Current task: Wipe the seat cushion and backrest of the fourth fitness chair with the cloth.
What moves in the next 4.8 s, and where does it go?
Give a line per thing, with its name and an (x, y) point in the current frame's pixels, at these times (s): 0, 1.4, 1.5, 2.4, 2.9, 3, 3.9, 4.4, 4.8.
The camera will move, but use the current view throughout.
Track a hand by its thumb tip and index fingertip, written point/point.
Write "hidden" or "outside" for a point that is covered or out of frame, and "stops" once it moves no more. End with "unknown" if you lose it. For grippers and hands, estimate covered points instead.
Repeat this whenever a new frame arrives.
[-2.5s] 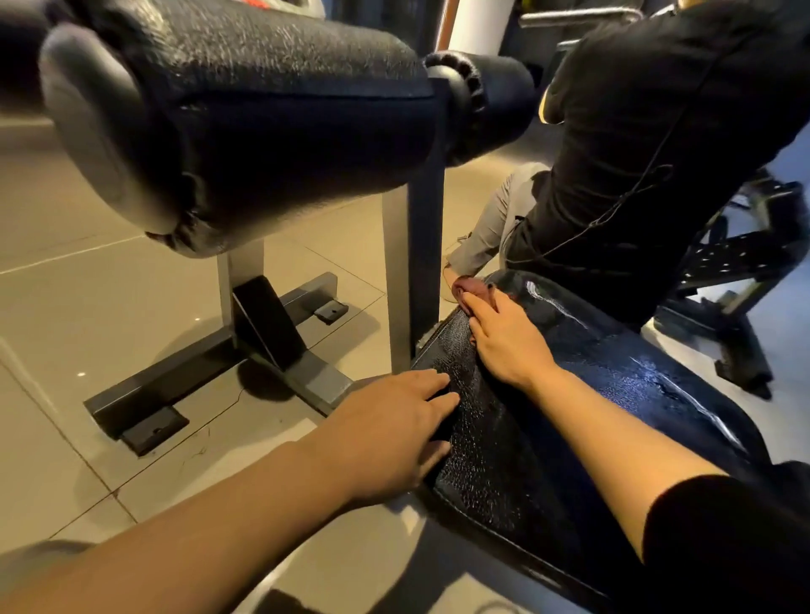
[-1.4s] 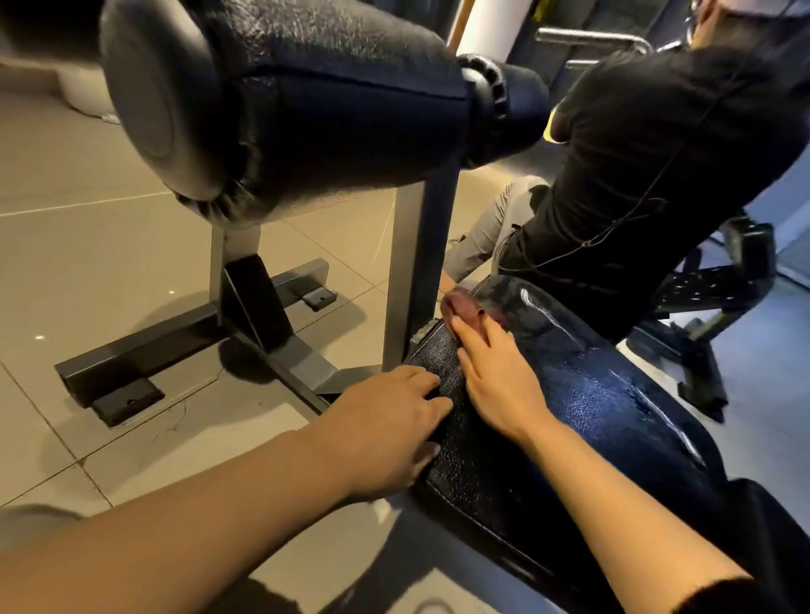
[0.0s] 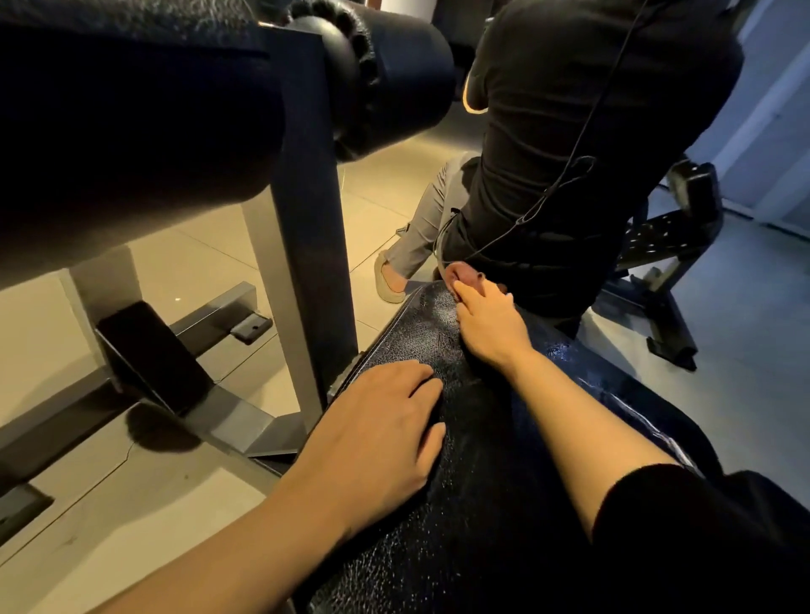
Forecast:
dark red cloth: (463, 277) (599, 356) (642, 382) (697, 435) (587, 405) (578, 395) (399, 359) (409, 402) (323, 504)
left hand: (448, 425)/(435, 405) (509, 480)/(510, 463) (511, 493)/(515, 474) (501, 533)/(507, 491) (493, 543)/(492, 489) (481, 537)/(481, 483) outside/(395, 519) outside/(369, 588) outside
right hand: (463, 298)/(456, 277) (602, 386)/(594, 355) (645, 412)/(635, 380) (703, 466)/(689, 435) (574, 444)/(576, 406) (557, 408)/(571, 367) (410, 407)/(383, 370) (413, 454)/(385, 410) (337, 581)/(298, 506)

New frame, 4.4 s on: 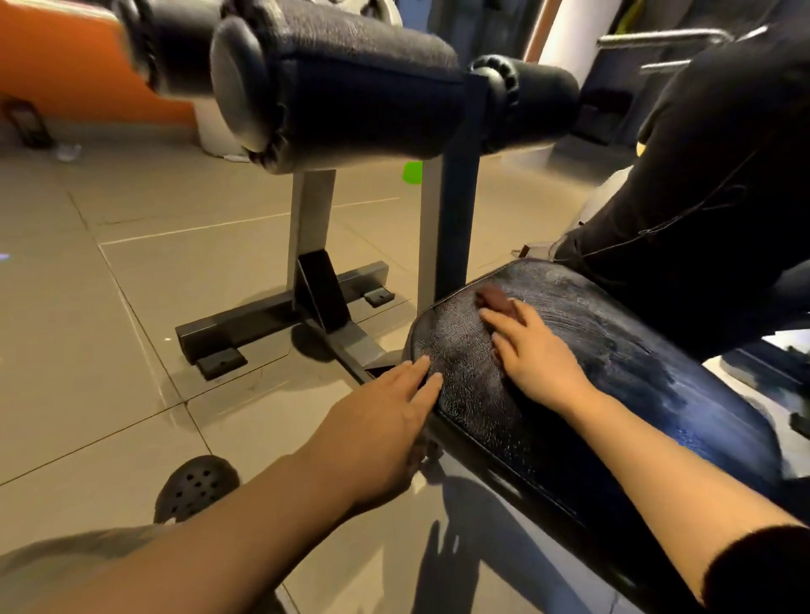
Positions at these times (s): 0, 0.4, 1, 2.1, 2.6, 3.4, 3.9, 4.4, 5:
dark red cloth: (495, 301) (436, 320) (747, 440) (666, 464) (713, 501) (702, 403) (721, 375) (617, 314) (588, 275)
left hand: (437, 430)/(456, 346) (462, 438)/(472, 370) (564, 499)/(551, 461) (575, 554)/(596, 498) (591, 575)/(605, 525) (609, 448)/(600, 429) (587, 383)/(596, 360) (552, 340)/(554, 327) (517, 319)/(523, 305)
right hand: (491, 332)/(478, 307) (436, 358)/(421, 323) (725, 460)/(722, 434) (652, 505)/(645, 458) (688, 542)/(693, 481) (701, 429)/(687, 394) (714, 391)/(714, 367) (623, 335)/(617, 304) (590, 290)/(584, 273)

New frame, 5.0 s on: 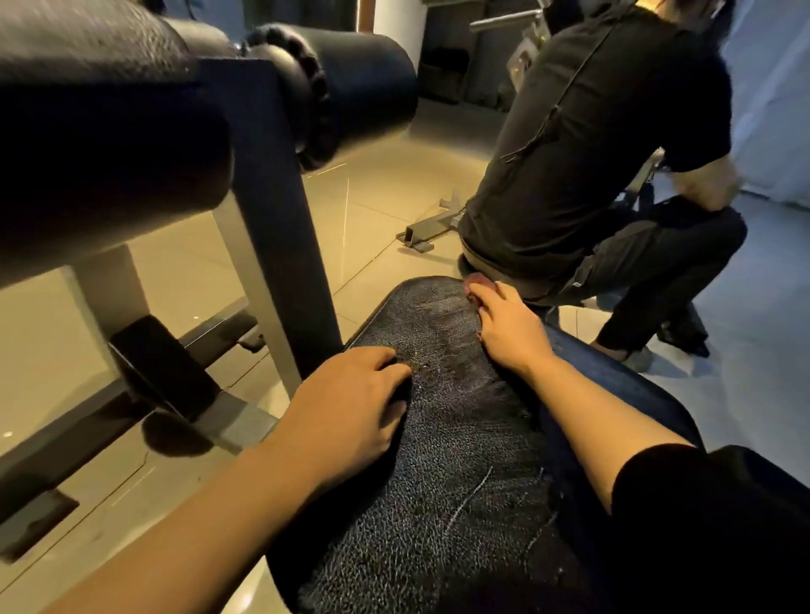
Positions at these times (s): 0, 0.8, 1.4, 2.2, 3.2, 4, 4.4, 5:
dark red cloth: (477, 286) (412, 331) (359, 357) (381, 434) (523, 549) (232, 546) (351, 561) (479, 587)
left hand: (410, 395)/(413, 364) (400, 432)/(403, 389) (385, 511)/(400, 457) (402, 612)/(431, 536) outside/(421, 582) outside/(247, 530) outside/(353, 534) outside/(436, 531)
right hand: (483, 306)/(472, 284) (427, 364)/(399, 339) (360, 400)/(341, 364) (391, 493)/(363, 430) (527, 610)/(501, 530) (263, 574)/(221, 479) (382, 588)/(372, 465) (557, 490)/(539, 485)

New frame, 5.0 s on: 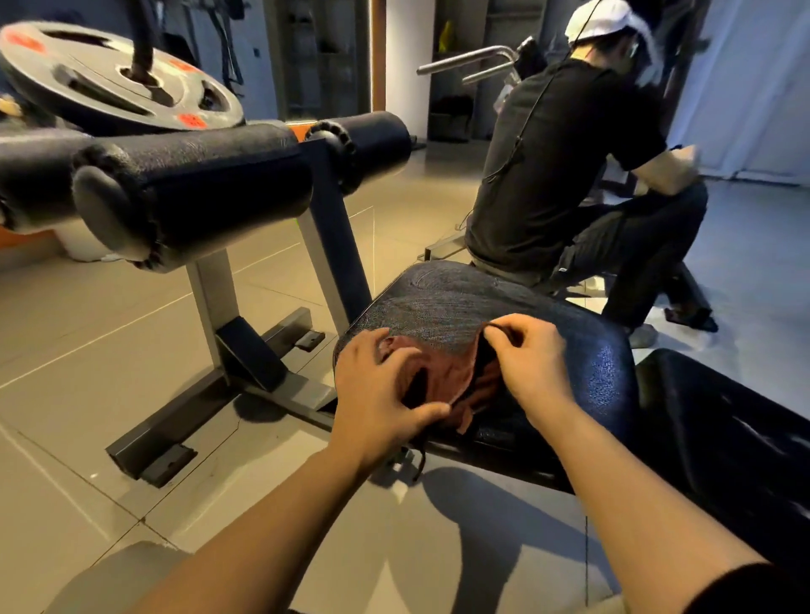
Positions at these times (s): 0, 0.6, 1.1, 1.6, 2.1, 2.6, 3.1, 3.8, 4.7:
dark red cloth: (449, 377) (458, 382) (456, 393) (441, 397) (446, 398) (465, 395) (631, 358) (557, 398) (555, 319)
left hand: (450, 401)/(425, 351) (449, 416)/(437, 392) (371, 330)/(386, 327) (443, 408)/(403, 362) (392, 374)/(382, 344) (442, 380)/(439, 372) (547, 418)/(567, 381) (523, 429)/(519, 405) (515, 355)/(514, 336)
right hand: (489, 331)/(479, 329) (493, 317)/(486, 339) (501, 330)/(505, 309) (436, 393)/(434, 374) (493, 355)/(492, 354) (471, 339)/(477, 353) (636, 332)/(646, 300) (552, 424)/(532, 389) (560, 330)/(552, 314)

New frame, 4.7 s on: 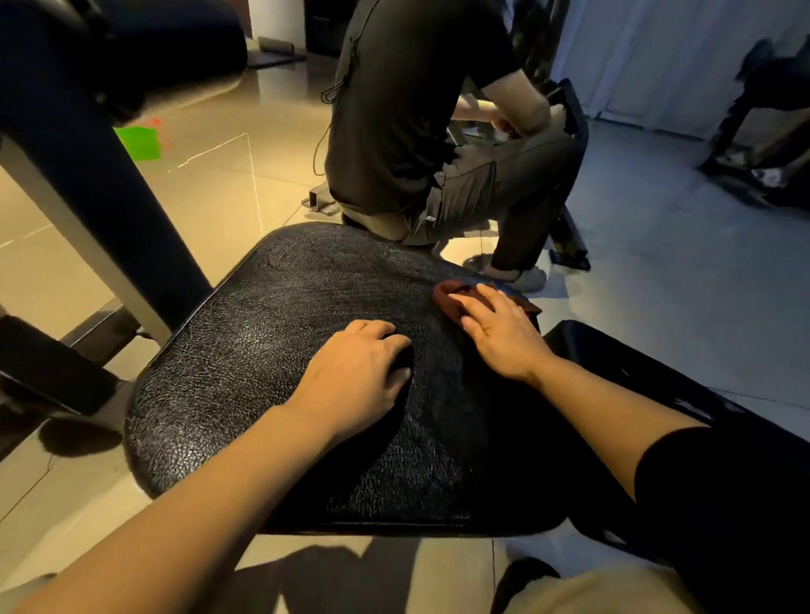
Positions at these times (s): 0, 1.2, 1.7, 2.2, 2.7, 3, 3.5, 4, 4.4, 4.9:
dark red cloth: (458, 299) (353, 239) (284, 225) (267, 251) (420, 302) (278, 292) (279, 321) (417, 367) (197, 352) (245, 406)
left hand: (412, 365)/(410, 334) (280, 324)/(279, 294) (269, 324)/(273, 283) (273, 335)/(271, 294) (294, 381)/(297, 324) (232, 398)/(237, 341) (273, 428)/(285, 370) (297, 472)/(310, 401) (142, 499)/(167, 408) (163, 538)/(195, 440)
right hand: (464, 314)/(454, 291) (352, 250)/(353, 236) (276, 233)/(276, 232) (275, 273)/(263, 257) (429, 329)/(420, 305) (273, 319)/(270, 289) (287, 352)/(271, 327) (412, 401)/(405, 362) (176, 388)/(181, 348) (251, 449)/(230, 410)

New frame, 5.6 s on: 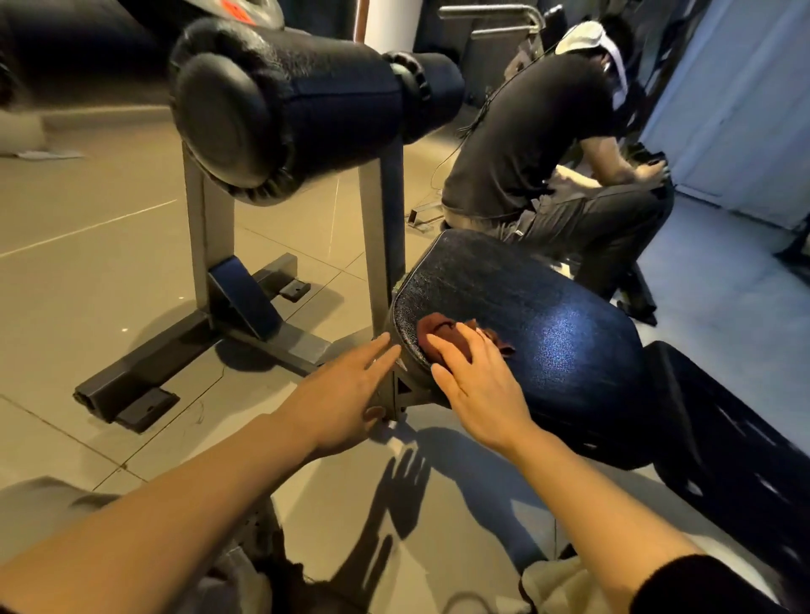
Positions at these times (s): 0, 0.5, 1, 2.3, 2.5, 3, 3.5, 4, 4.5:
dark red cloth: (444, 335) (469, 356) (578, 379) (539, 327) (580, 315) (581, 300) (566, 291) (516, 261) (469, 240)
left hand: (389, 408)/(406, 332) (442, 413)/(470, 359) (508, 435)/(526, 378) (537, 363)/(531, 338) (529, 353)/(522, 326) (523, 336)/(518, 311) (527, 326)/(522, 301) (480, 295)/(468, 277) (458, 295)/(459, 264)
right hand: (437, 359)/(434, 330) (472, 381)/(458, 353) (567, 396)/(561, 372) (542, 345)/(525, 322) (582, 321)/(575, 308) (583, 305)/(577, 294) (568, 300)/(560, 287) (519, 269)/(511, 257) (475, 250)/(464, 240)

